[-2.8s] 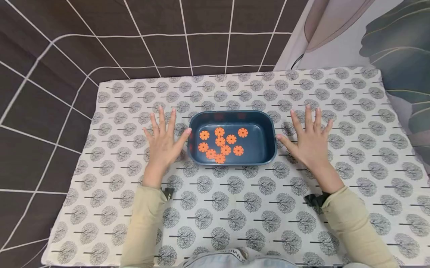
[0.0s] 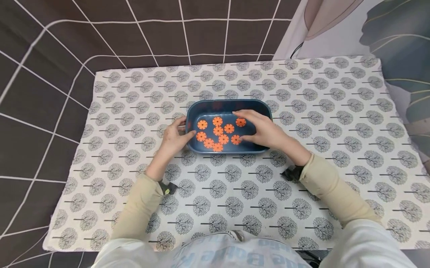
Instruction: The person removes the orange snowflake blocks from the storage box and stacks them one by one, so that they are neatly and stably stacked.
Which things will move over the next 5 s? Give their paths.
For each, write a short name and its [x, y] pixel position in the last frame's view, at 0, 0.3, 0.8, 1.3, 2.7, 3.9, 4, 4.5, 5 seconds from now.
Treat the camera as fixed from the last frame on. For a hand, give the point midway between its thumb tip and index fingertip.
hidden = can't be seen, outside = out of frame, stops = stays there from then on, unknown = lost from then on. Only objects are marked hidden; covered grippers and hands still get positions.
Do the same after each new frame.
orange snowflake block: [236, 140] [236, 140] [236, 140] [237, 142] [243, 137] [282, 121] [284, 122] [283, 129] [280, 132]
right hand: [240, 126] [235, 133] [236, 142] [239, 144] [243, 139] [284, 122] [286, 124] [286, 130] [281, 134]

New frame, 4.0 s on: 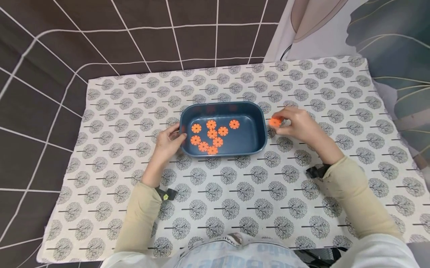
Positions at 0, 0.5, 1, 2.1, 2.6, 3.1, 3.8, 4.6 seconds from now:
orange snowflake block: [275, 123] [275, 129] [272, 133] stops
right hand: [277, 124] [278, 130] [273, 135] [274, 130] [272, 116] [255, 113] [234, 122] [233, 125]

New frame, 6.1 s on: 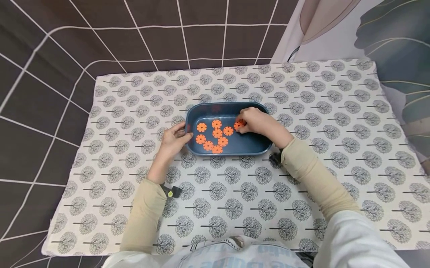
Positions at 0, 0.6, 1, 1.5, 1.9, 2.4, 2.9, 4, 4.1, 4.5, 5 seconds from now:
orange snowflake block: [239, 125] [241, 121] [251, 121] [270, 122] [278, 122] [282, 130] [278, 133] stops
right hand: [239, 127] [240, 123] [252, 121] [270, 123] [280, 124] [284, 132] [280, 135] [278, 136] [279, 136] [280, 135] [285, 131]

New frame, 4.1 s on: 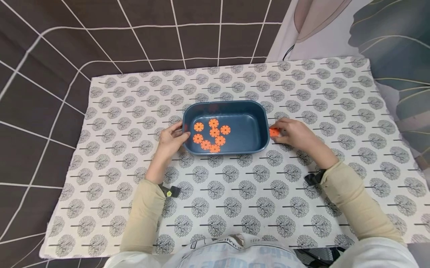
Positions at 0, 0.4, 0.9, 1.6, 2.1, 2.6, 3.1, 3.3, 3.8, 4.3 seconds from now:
right hand: [275, 134] [277, 133] [281, 130] [260, 115] [235, 122] [224, 128] stops

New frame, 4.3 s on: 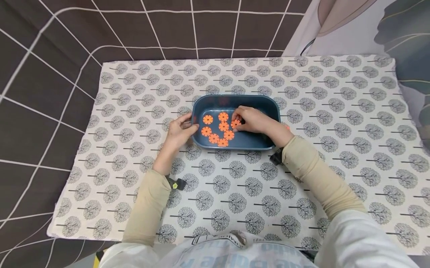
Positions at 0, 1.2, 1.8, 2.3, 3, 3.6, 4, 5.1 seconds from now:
orange snowflake block: [236, 124] [237, 121] [249, 121] [275, 116] [290, 120] [288, 129] stops
right hand: [236, 125] [236, 122] [249, 121] [275, 117] [292, 122] [288, 130] stops

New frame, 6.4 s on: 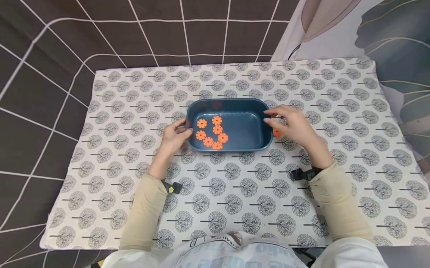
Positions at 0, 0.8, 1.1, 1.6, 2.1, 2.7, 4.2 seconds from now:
orange snowflake block: [223, 138] [223, 138] [223, 138] [223, 138] [223, 139] [224, 138] [237, 133]
right hand: [269, 117] [236, 130] [228, 137] [223, 140] [223, 140] [223, 140] [236, 134]

